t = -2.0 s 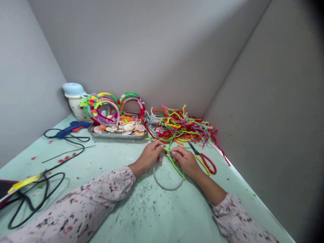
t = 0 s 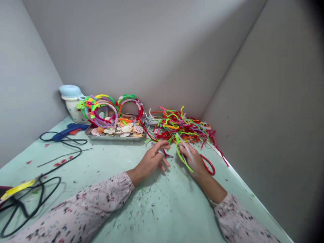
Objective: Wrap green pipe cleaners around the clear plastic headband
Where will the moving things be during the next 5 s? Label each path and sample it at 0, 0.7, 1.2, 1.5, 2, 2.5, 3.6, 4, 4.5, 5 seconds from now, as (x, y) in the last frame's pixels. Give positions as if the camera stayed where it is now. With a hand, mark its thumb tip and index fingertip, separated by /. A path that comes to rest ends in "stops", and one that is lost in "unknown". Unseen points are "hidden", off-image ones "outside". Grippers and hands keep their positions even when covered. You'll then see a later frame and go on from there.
clear plastic headband: (188, 151) (200, 145) (188, 163) (177, 178) (169, 191) (179, 180) (194, 175) (198, 174) (189, 170) (166, 193)
green pipe cleaner: (181, 157) (184, 155) (178, 160) (174, 165) (169, 168) (168, 169) (168, 168) (169, 169) (171, 160) (167, 149)
left hand: (164, 156)/(168, 142) (161, 142)/(164, 127) (165, 149)/(167, 149) (168, 153)/(168, 155) (166, 155)/(165, 158) (165, 155)/(166, 157) (165, 156)/(167, 158) (166, 157)/(166, 160) (167, 153)/(167, 153) (169, 154)/(167, 159)
right hand: (180, 147)/(177, 147) (182, 145)/(179, 146) (176, 149)/(174, 150) (172, 153)/(170, 155) (170, 155)/(169, 158) (170, 154)/(169, 159) (171, 156)/(170, 161) (171, 157)/(171, 161) (174, 150)/(173, 154) (173, 153)/(172, 156)

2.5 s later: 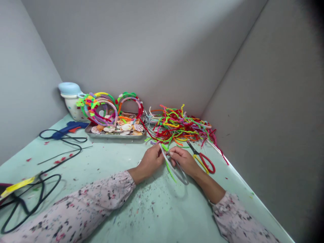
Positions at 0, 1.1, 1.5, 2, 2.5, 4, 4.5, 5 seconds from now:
clear plastic headband: (179, 178) (194, 173) (198, 172) (189, 168) (166, 191) stops
green pipe cleaner: (168, 167) (168, 166) (169, 167) (171, 158) (167, 147) (170, 145) (171, 145) (174, 147)

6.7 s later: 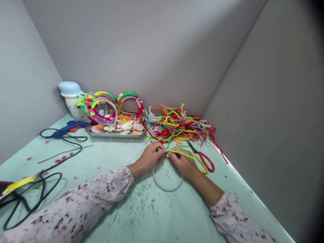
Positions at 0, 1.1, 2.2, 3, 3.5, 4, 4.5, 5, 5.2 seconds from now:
green pipe cleaner: (180, 153) (178, 154) (179, 154) (179, 154) (180, 155) (179, 160) (173, 165) (174, 166) (175, 167)

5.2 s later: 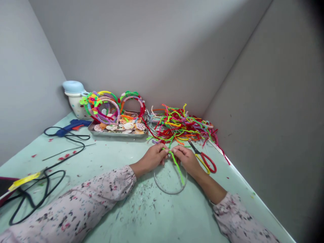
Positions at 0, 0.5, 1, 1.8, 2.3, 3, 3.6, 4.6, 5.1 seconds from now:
green pipe cleaner: (177, 167) (179, 167) (179, 168) (177, 170) (177, 171) (175, 172) stops

